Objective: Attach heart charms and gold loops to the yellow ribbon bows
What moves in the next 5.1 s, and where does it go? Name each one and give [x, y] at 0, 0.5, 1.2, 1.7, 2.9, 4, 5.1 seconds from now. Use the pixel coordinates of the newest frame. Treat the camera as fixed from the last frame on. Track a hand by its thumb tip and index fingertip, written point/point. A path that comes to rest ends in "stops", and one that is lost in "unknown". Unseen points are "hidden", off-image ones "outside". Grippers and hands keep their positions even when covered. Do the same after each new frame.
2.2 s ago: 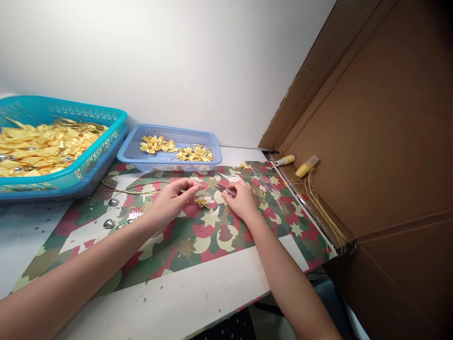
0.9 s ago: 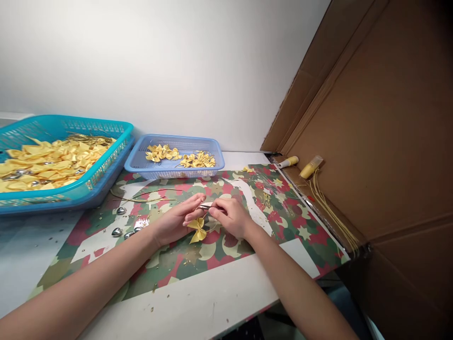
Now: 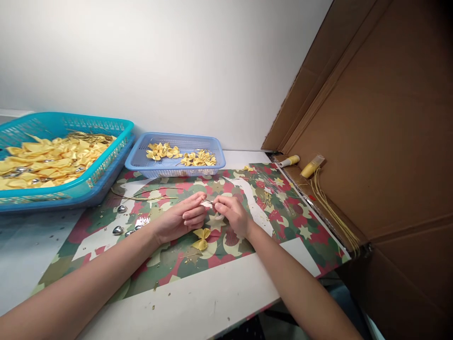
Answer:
pink-handled thread snips: [213, 204] [222, 202] [219, 209] [216, 209] [214, 211] [225, 203] [227, 195]
yellow ribbon bow: [202, 239] [204, 239] [202, 239] [200, 231] [196, 229] [203, 224] [190, 216]
left hand: [205, 197]/[201, 203] [203, 254]/[185, 246] [210, 232]/[199, 241] [211, 221]/[201, 232] [206, 216]/[197, 227] [208, 224]/[203, 218] [208, 201]/[195, 213]
right hand: [213, 205]/[218, 214] [211, 223]/[225, 213] [210, 240]/[220, 220] [207, 227]/[218, 221] [199, 232]/[210, 224] [201, 215]/[222, 211] [227, 198]/[228, 196]

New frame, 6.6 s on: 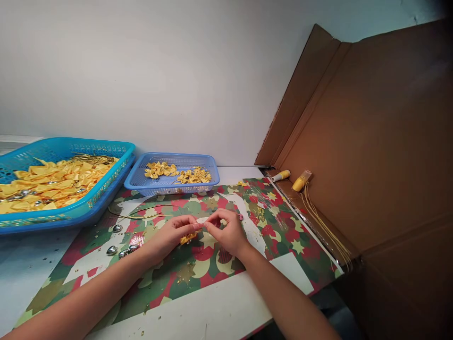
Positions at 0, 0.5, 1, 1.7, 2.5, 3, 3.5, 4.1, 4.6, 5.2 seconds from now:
yellow ribbon bow: [188, 238] [190, 236] [190, 228] [196, 231] [189, 233] [190, 236] [202, 237] [200, 241] [200, 240] [199, 235]
left hand: [202, 225]/[193, 233] [204, 242]/[187, 241] [198, 225]/[200, 223] [201, 224]/[202, 234] [203, 231]/[203, 237] [204, 237]/[199, 246] [202, 229]/[198, 243] [202, 231]/[192, 247] [205, 227]/[201, 244] [204, 225]/[206, 228]
right hand: [205, 223]/[206, 228] [204, 229]/[205, 231] [197, 228]/[200, 231] [204, 227]/[202, 234] [204, 227]/[200, 228] [206, 236]/[207, 238] [207, 227]/[208, 232] stops

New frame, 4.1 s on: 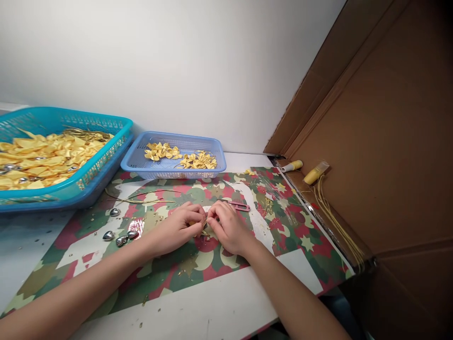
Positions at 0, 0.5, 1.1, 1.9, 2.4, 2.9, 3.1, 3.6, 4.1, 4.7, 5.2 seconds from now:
yellow ribbon bow: [203, 231] [203, 231] [202, 225] [200, 221] [202, 223] [202, 225] [202, 226] [202, 226] [201, 229] [194, 225] [194, 226]
left hand: [205, 221]/[194, 237] [210, 218]/[204, 234] [208, 215]/[210, 218] [206, 206]/[195, 204] [208, 213]/[204, 219] [205, 215]/[202, 221] [206, 215]/[203, 221] [206, 217]/[203, 221] [202, 221]/[199, 224] [208, 204]/[205, 204] [202, 200]/[199, 205]
right hand: [209, 217]/[211, 224] [210, 217]/[211, 224] [210, 216]/[211, 223] [211, 216]/[212, 222] [211, 215]/[212, 222] [210, 215]/[210, 222] [210, 215]/[210, 223] [209, 216]/[210, 222] [208, 218]/[210, 223] [204, 219]/[203, 214] [231, 206]/[235, 206]

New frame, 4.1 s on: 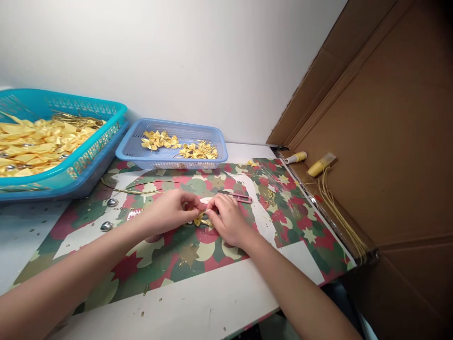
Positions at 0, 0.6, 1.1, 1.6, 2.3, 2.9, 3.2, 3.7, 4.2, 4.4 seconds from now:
pink-handled thread snips: [238, 197] [238, 197] [233, 194] [228, 192] [213, 205] [214, 205] [230, 191] [244, 185] stops
left hand: [203, 212]/[200, 216] [208, 195]/[206, 195] [202, 191]/[200, 196] [206, 196]/[208, 189] [210, 206]/[217, 196] [211, 208]/[219, 197] [210, 204]/[216, 193] [211, 207]/[221, 196] stops
right hand: [209, 209]/[210, 215] [205, 210]/[204, 206] [232, 197]/[237, 198] [230, 192]/[233, 198] [217, 204]/[223, 210] [215, 204]/[223, 211] [228, 192]/[231, 195] [208, 201]/[206, 205] [232, 191]/[232, 204] [224, 196]/[221, 192]

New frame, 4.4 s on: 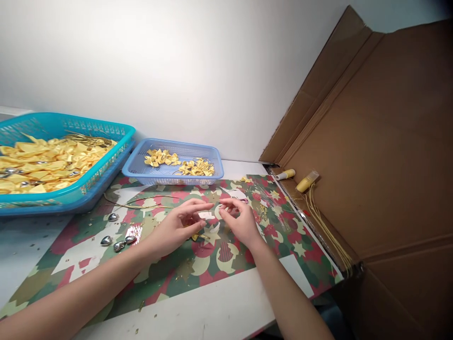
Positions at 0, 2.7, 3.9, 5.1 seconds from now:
yellow ribbon bow: [195, 236] [198, 242] [198, 242] [195, 227]
left hand: [209, 220]/[218, 207] [206, 219]/[208, 200] [208, 217]/[214, 213] [201, 214]/[193, 209]
right hand: [220, 211]/[217, 207] [321, 212]/[316, 207] [215, 217]/[212, 221] [207, 223]/[205, 228]

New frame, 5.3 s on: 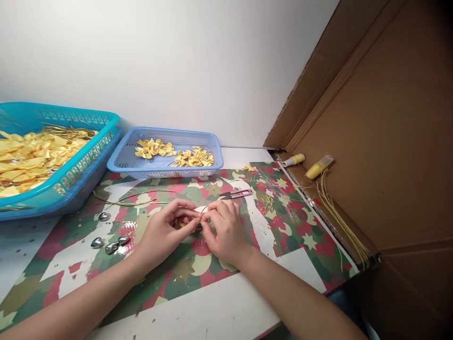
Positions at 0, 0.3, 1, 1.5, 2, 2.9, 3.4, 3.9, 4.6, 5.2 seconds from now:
left hand: [201, 218]/[194, 211] [202, 221]/[198, 216] [203, 225]/[202, 225] [203, 222]/[198, 226] [199, 220]/[199, 224] [197, 218]/[196, 221] [199, 216]/[197, 218] stops

